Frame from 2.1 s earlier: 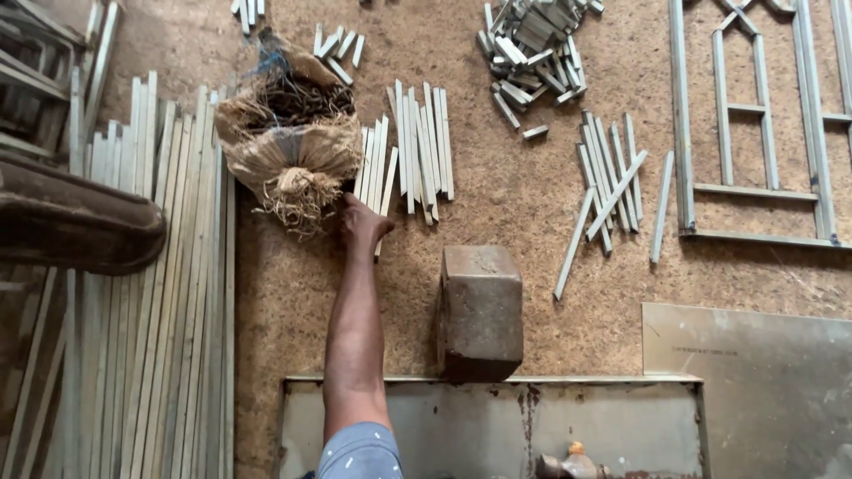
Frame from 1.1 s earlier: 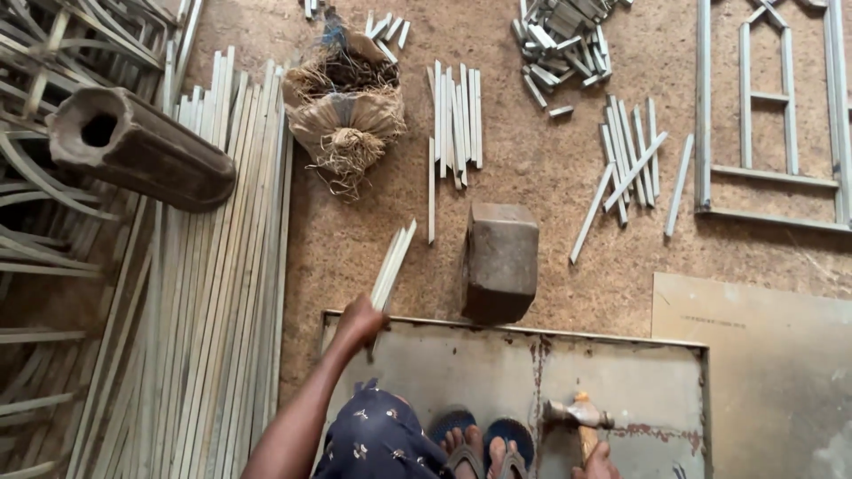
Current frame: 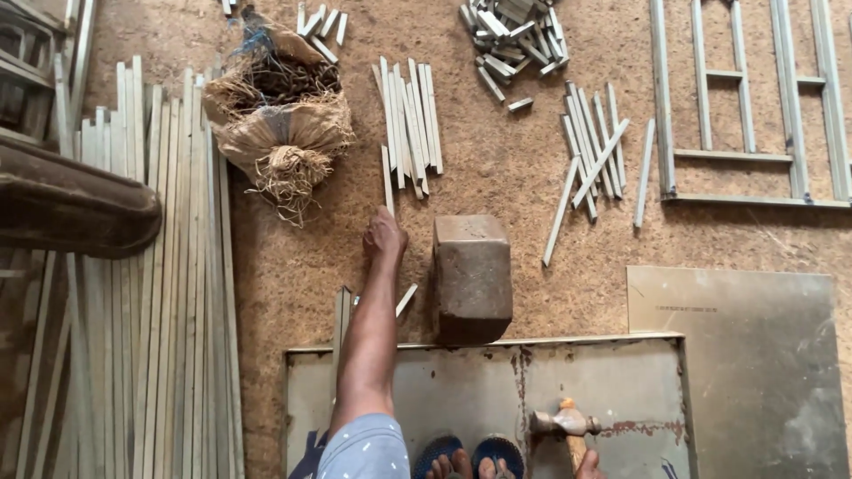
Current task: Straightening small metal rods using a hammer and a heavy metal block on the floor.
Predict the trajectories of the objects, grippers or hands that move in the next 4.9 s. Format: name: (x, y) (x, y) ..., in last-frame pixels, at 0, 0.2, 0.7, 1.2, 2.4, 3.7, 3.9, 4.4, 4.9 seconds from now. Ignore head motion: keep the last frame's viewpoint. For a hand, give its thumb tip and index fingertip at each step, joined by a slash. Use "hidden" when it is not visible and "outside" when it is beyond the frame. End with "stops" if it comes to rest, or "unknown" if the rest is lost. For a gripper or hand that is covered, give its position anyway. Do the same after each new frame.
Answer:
wooden-handled ball-peen hammer: (575, 442) (574, 438) outside outside outside (543, 386) (596, 446) (552, 385) (549, 384)
short square metal rod: (402, 303) (402, 303) (402, 303) (366, 315) (461, 306) (466, 295) (463, 290) (463, 294) (458, 297)
short square metal rod: (389, 193) (392, 210) (394, 305) (343, 411) stops
left hand: (387, 215)/(386, 216) (398, 217)/(390, 220) (390, 292)/(390, 291) (358, 322)/(353, 321) (453, 344)/(457, 350) (464, 340)/(466, 353) (462, 329)/(451, 339) (466, 338)/(456, 355) (465, 342)/(455, 355)
right hand: (571, 463)/(590, 446) (566, 467)/(583, 447) (557, 448)/(578, 433) (552, 451)/(573, 435) outside (538, 354)/(550, 339) (560, 394)/(571, 373) (554, 328)/(552, 326) (542, 353)/(550, 335)

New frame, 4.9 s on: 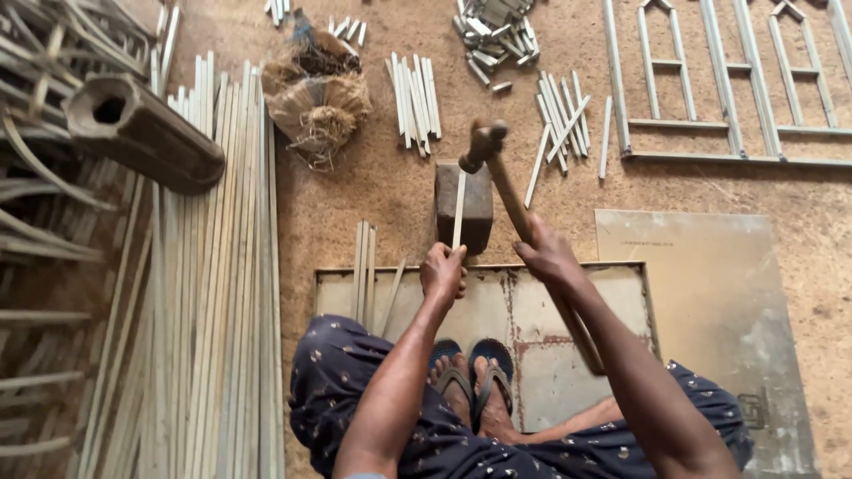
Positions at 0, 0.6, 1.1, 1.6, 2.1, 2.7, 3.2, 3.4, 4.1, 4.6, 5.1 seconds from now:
wooden-handled ball-peen hammer: (519, 220) (570, 377) (565, 380) (561, 368) (617, 163) (579, 150) (570, 145) (514, 221) (563, 385) (567, 375) (560, 385)
short square metal rod: (458, 221) (467, 214) (478, 183) (464, 211) (468, 208) (466, 216) (470, 217) (469, 222) (454, 196) (472, 140) (471, 209)
left hand: (464, 247)/(456, 260) (461, 245)/(463, 236) (471, 191)/(478, 196) (470, 249)/(459, 249) (464, 242)/(470, 255) (464, 250)/(465, 267) (464, 254)/(468, 274) (464, 256)/(468, 277) (455, 197)/(444, 190) (475, 187)/(471, 189) (462, 241)/(459, 245)
right hand: (523, 245)/(528, 232) (557, 383)/(560, 386) (551, 377)/(555, 379) (544, 381)/(553, 376) (562, 244)/(590, 230) (550, 202)/(565, 197) (546, 213)/(564, 202) (528, 255)/(535, 235) (550, 394)/(554, 397) (553, 395)/(558, 399) (547, 387)/(551, 391)

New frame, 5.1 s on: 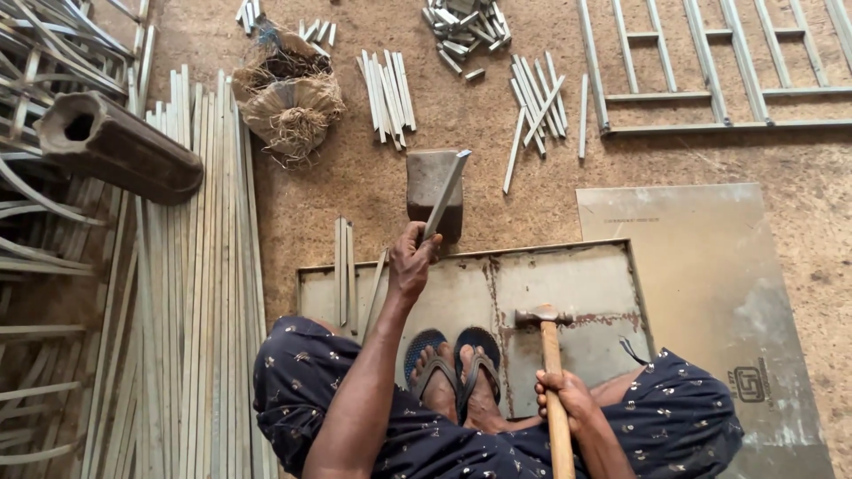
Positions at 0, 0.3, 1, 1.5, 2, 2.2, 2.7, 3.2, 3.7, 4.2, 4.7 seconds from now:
wooden-handled ball-peen hammer: (552, 370) (554, 368) (559, 377) (551, 243) (546, 241) (523, 263) (526, 231) (494, 209) (481, 211) (518, 147) (485, 194)
short square metal rod: (443, 201) (456, 204) (412, 214) (413, 211) (408, 214) (406, 210) (431, 220) stops
left hand: (437, 234)/(434, 237) (442, 235)/(436, 238) (393, 213)/(397, 214) (395, 205)/(394, 219) (388, 208)/(390, 211) (389, 208)/(393, 214) (425, 231)/(425, 243) (436, 233)/(443, 250) stops
right hand: (539, 373)/(544, 376) (540, 370)/(545, 374) (543, 373)/(549, 373) (526, 267)/(546, 245) (528, 255)/(536, 235) (505, 268)/(518, 247) (511, 264)/(520, 243) (499, 238)/(503, 217) (488, 250)/(494, 223) (500, 197)/(516, 182) (480, 217)/(488, 202)

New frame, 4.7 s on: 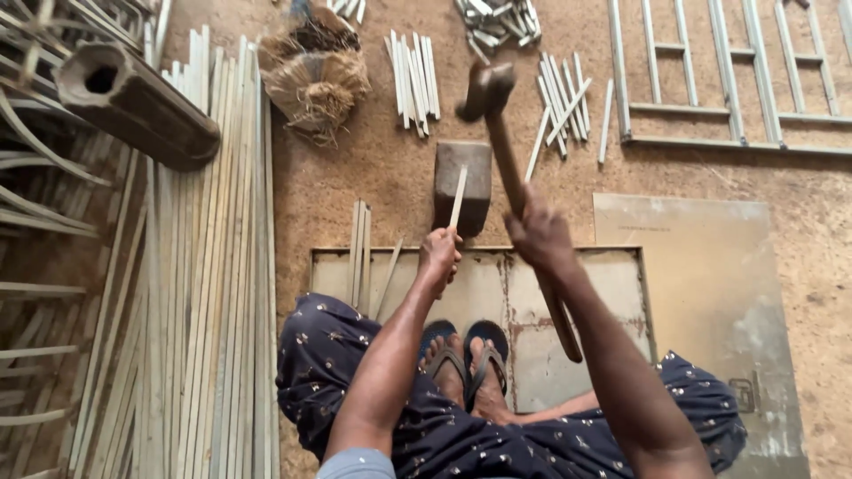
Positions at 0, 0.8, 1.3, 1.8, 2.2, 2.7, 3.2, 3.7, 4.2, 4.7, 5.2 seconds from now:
wooden-handled ball-peen hammer: (514, 186) (563, 372) (555, 371) (557, 369) (559, 370) (557, 352) (566, 161) (562, 137) (560, 123) (540, 159) (559, 333)
short square metal rod: (457, 213) (464, 201) (469, 191) (478, 164) (480, 166) (467, 183) (472, 179) (473, 185) (468, 200) (471, 210) (474, 203)
left hand: (451, 227)/(457, 242) (458, 214)/(454, 205) (462, 207)/(471, 214) (469, 169)/(481, 175) (474, 171)/(486, 179) (469, 216)/(467, 218) (472, 207)/(477, 223) (471, 213)/(478, 233) (466, 229)/(472, 249) (468, 241)/(474, 263) (472, 227)/(477, 235)
right hand: (508, 209)/(515, 195) (548, 366)/(553, 369) (542, 361)/(547, 365) (546, 360)/(550, 364) (546, 360)/(550, 365) (544, 375)/(549, 363) (542, 232)/(553, 221) (545, 207)/(557, 201) (538, 197)/(553, 184) (535, 210)/(545, 200) (545, 355)/(560, 341)

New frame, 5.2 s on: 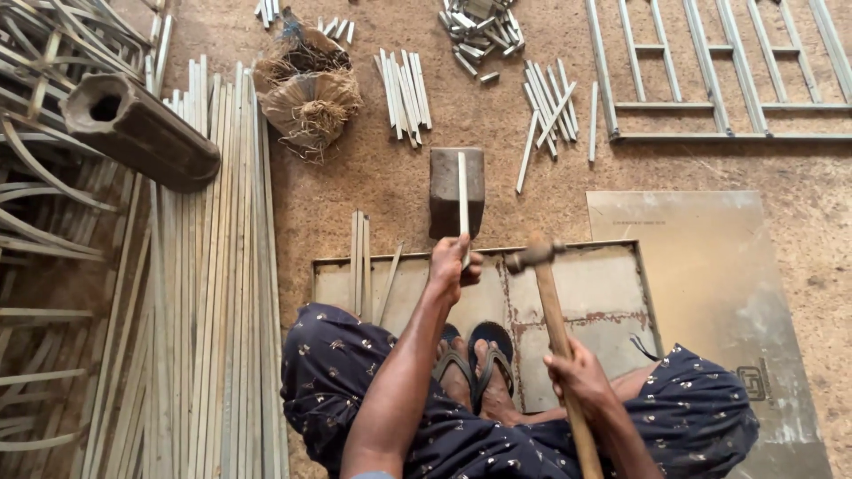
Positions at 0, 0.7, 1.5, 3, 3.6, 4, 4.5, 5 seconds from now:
wooden-handled ball-peen hammer: (556, 333) (565, 360) (555, 319) (571, 363) (573, 338) (545, 246) (552, 251) (556, 266)
short square metal rod: (463, 209) (464, 176) (456, 205) (433, 209) (428, 195) (422, 198) stops
left hand: (463, 232)/(469, 240) (455, 182)/(477, 186) (456, 232)/(461, 247) (410, 213)/(410, 215) (401, 190)/(400, 206) (398, 193)/(403, 202) stops
right hand: (543, 355)/(559, 340) (552, 366)/(557, 367) (544, 360)/(548, 334) (561, 382)/(561, 380) (554, 325)/(559, 323) (521, 243)/(540, 216) (529, 241)/(539, 232) (531, 256)/(543, 234)

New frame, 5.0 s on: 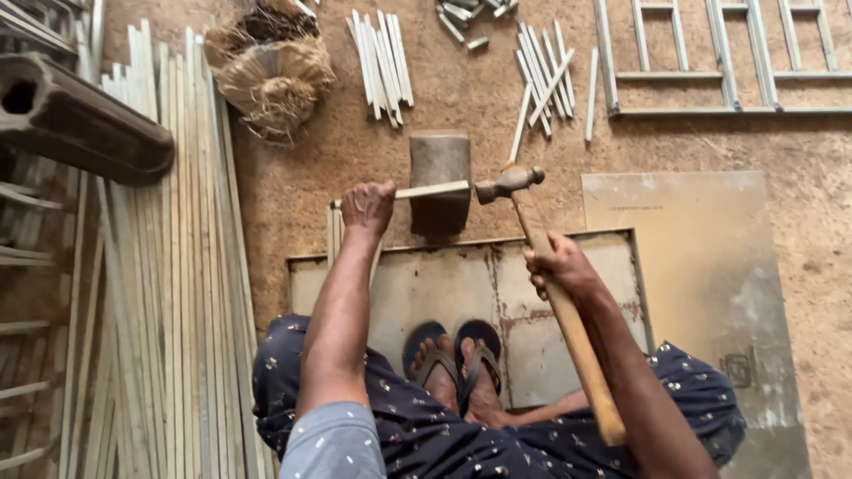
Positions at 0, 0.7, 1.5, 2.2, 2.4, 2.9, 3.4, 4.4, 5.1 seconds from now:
wooden-handled ball-peen hammer: (546, 273) (554, 358) (541, 369) (542, 368) (542, 368) (542, 370) (571, 233) (515, 223) (536, 342)
short square metal rod: (403, 194) (423, 178) (428, 190) (448, 160) (454, 157) (440, 185) (439, 191) (435, 192) (403, 220)
left hand: (382, 186)/(385, 194) (426, 209)/(409, 196) (418, 227)/(422, 221) (436, 165)/(443, 173) (444, 165)/(448, 176) (449, 226)/(431, 225) (438, 224)/(445, 228) (436, 237)/(441, 245) (389, 252)/(382, 243)
right hand: (520, 263)/(534, 237) (541, 357)/(544, 352) (526, 357)/(533, 359) (528, 356)/(533, 358) (527, 357)/(532, 358) (526, 372)/(533, 370) (542, 299)/(563, 275) (499, 243)/(512, 223) (522, 357)/(526, 363)

